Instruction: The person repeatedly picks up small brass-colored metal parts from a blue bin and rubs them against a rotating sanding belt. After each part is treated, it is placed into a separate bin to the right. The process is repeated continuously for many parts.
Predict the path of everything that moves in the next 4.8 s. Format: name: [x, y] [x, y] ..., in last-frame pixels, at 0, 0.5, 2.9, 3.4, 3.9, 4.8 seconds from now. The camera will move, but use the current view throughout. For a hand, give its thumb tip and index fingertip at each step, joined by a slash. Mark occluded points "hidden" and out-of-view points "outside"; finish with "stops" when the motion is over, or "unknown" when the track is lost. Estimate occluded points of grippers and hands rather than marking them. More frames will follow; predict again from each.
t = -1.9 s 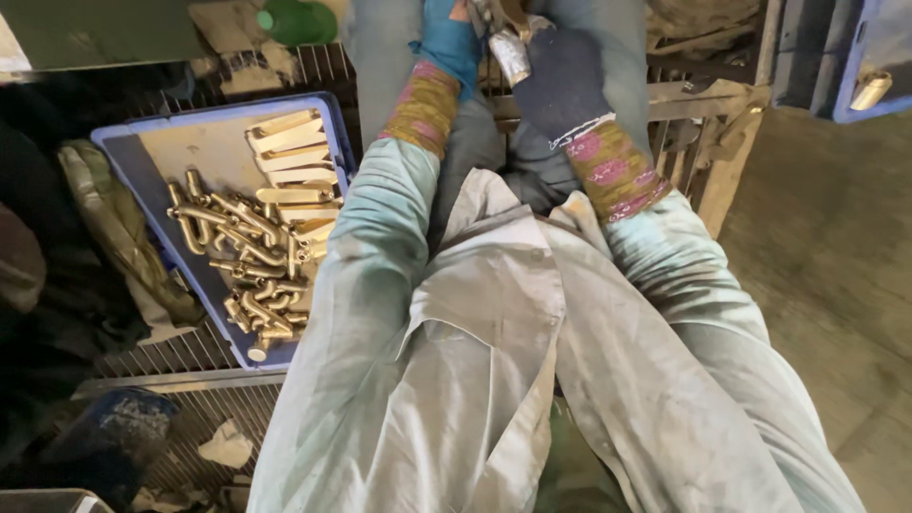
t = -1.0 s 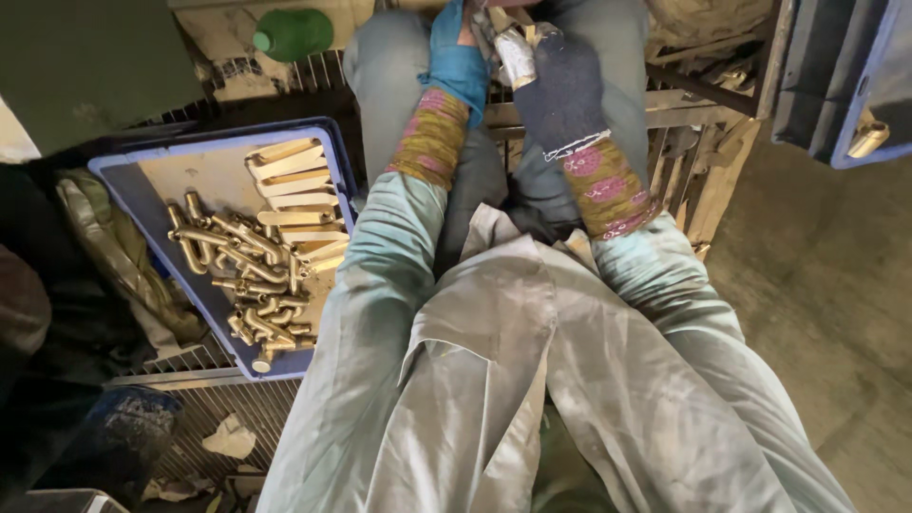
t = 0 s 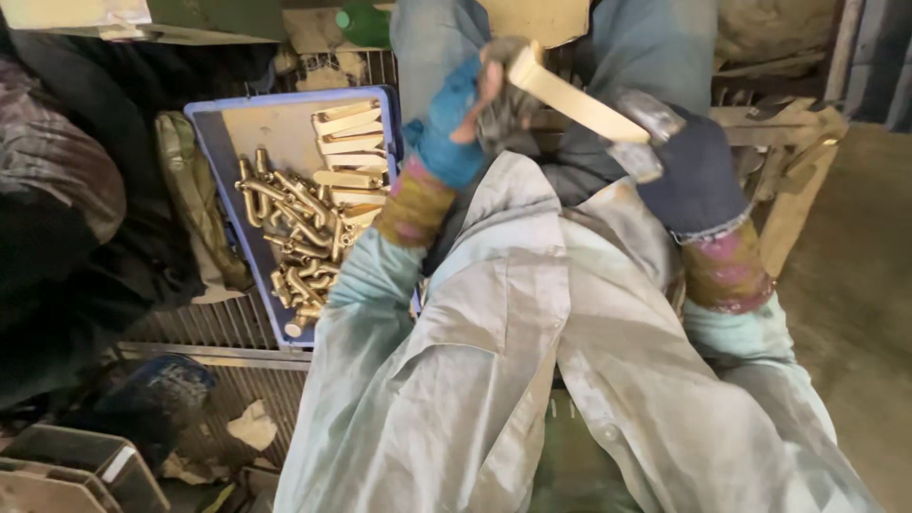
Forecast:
brass lever handle: [576, 101] [588, 150] hidden hidden hidden hidden
brass lever handle: hidden hidden hidden hidden outside [565, 124]
left hand: [494, 68]/[526, 49] [498, 145]/[524, 100] [459, 48]/[461, 34] [463, 58]/[460, 43] [480, 56]/[480, 41] [514, 89]/[522, 67]
right hand: [613, 144]/[625, 107] [624, 160]/[635, 126] unknown

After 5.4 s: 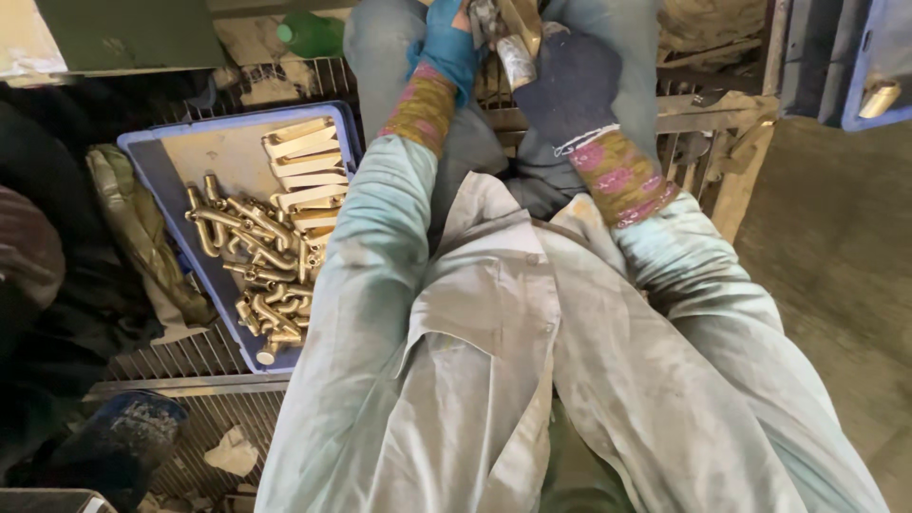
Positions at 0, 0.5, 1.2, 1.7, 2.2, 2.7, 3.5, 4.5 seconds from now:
brass lever handle: [522, 20] [514, 9] outside [494, 4] outside [552, 151] [518, 9] outside
left hand: outside outside outside outside/[476, 10] outside [475, 115]/[521, 83] outside outside
right hand: [515, 58]/[544, 44] [501, 25]/[533, 21] [504, 16]/[527, 8] [498, 16]/[528, 14] [505, 36]/[537, 44] [565, 197]/[591, 145] [503, 41]/[535, 39] [493, 15]/[519, 16]

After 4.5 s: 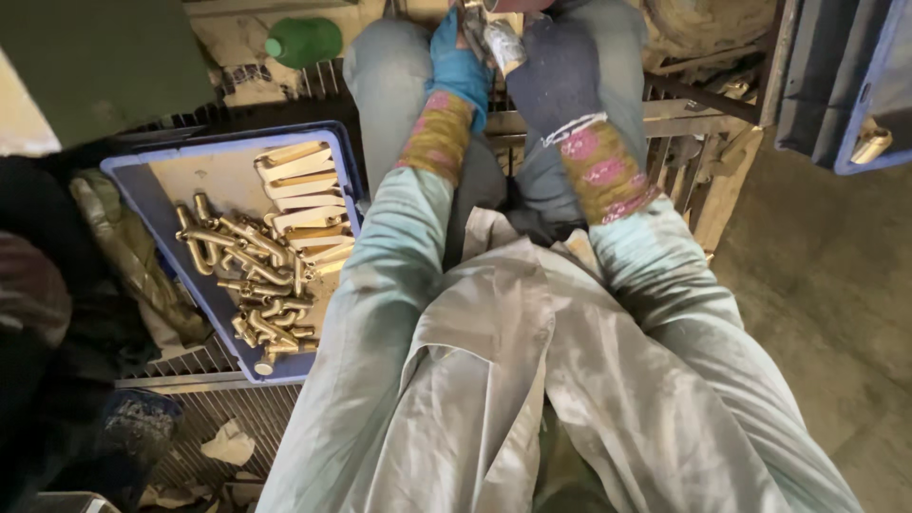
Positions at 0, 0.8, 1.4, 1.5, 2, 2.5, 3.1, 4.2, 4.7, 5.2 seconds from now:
brass lever handle: [502, 20] [542, 171] [529, 101] [525, 84] [513, 35] [512, 22] [492, 26] [562, 203] [531, 71] [517, 34]
left hand: [458, 3]/[476, 10] [481, 174]/[500, 116] [473, 74]/[479, 58] [469, 60]/[479, 46] [461, 9]/[475, 14] [475, 16]/[479, 4] [462, 14]/[477, 28] [520, 174]/[540, 119] [480, 43]/[487, 20] unknown
right hand: [497, 41]/[522, 41] [567, 209]/[573, 168] [548, 166]/[552, 148] [539, 140]/[547, 119] [520, 69]/[536, 54] [523, 56]/[537, 38] [509, 46]/[532, 44] [561, 263]/[584, 219] [531, 122]/[545, 105] [516, 67]/[532, 54]

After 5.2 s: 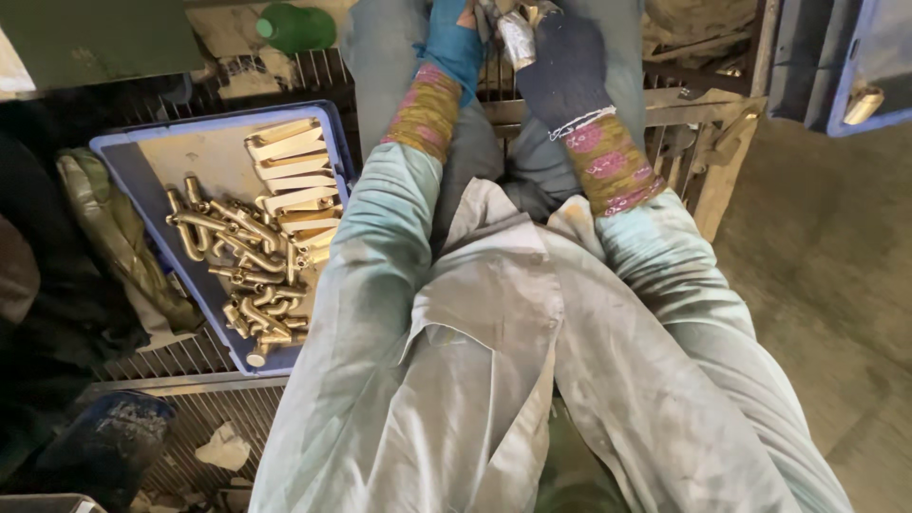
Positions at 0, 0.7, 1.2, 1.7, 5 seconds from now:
brass lever handle: [522, 10] [512, 13] [504, 36] [483, 158] hidden
right hand: [520, 45]/[536, 32] [521, 51]/[538, 26] [530, 110]/[542, 80] [520, 209]/[523, 168] [621, 166]/[638, 93]

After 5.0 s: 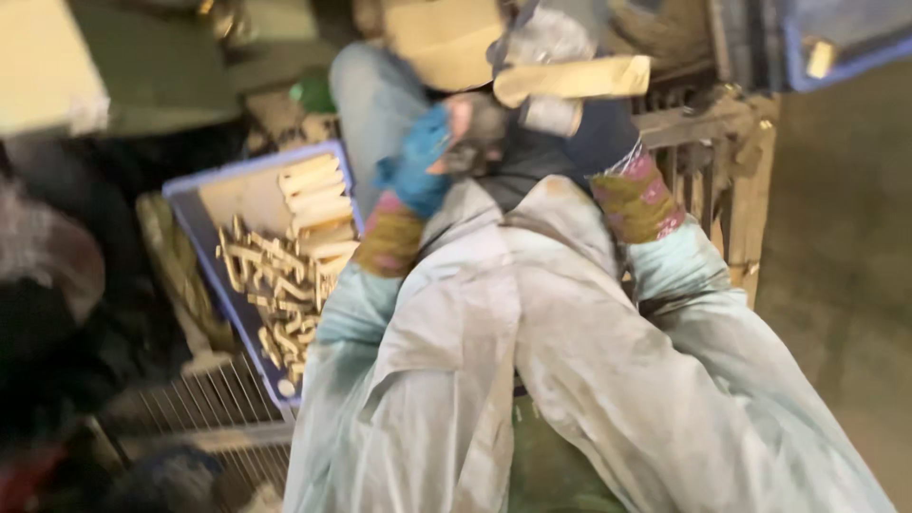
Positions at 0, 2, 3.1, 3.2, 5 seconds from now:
brass lever handle: [573, 78] [475, 35] [465, 45] [468, 36] [481, 43]
right hand: [554, 76]/[559, 13] [470, 56]/[492, 47] [458, 52]/[475, 50] [460, 52]/[480, 47] [476, 58]/[489, 40]

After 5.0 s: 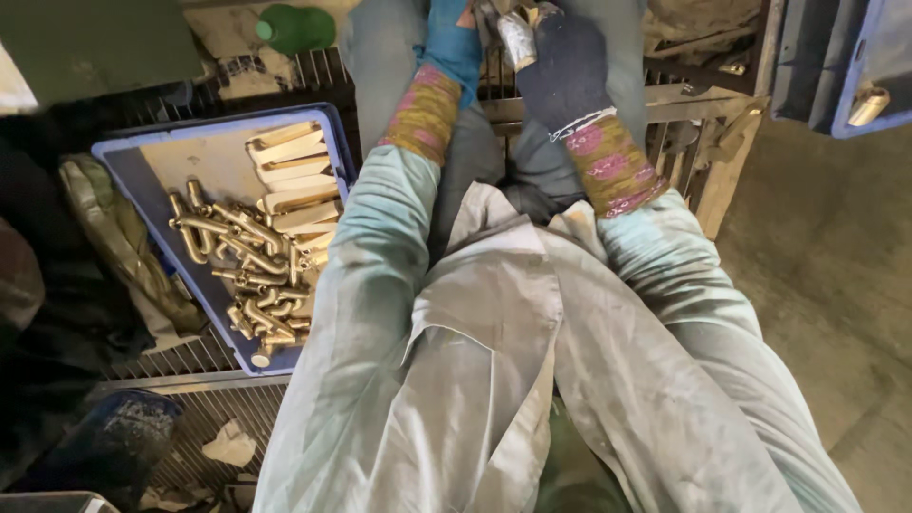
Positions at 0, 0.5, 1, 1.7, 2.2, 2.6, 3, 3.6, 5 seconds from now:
brass lever handle: [520, 11] [526, 15] [530, 51] [539, 122] [519, 33] [518, 12] outside outside [547, 146]
left hand: outside [485, 3]/[486, 0] outside [480, 75]/[490, 43] outside/[479, 1] outside outside outside/[469, 12] [474, 88]/[495, 62]
right hand: [519, 38]/[537, 19] [513, 30]/[531, 25] [514, 47]/[533, 16] [556, 172]/[586, 126] [524, 75]/[548, 70] [513, 40]/[538, 42] [511, 24]/[543, 13] [508, 30]/[532, 26] [539, 211]/[578, 157]

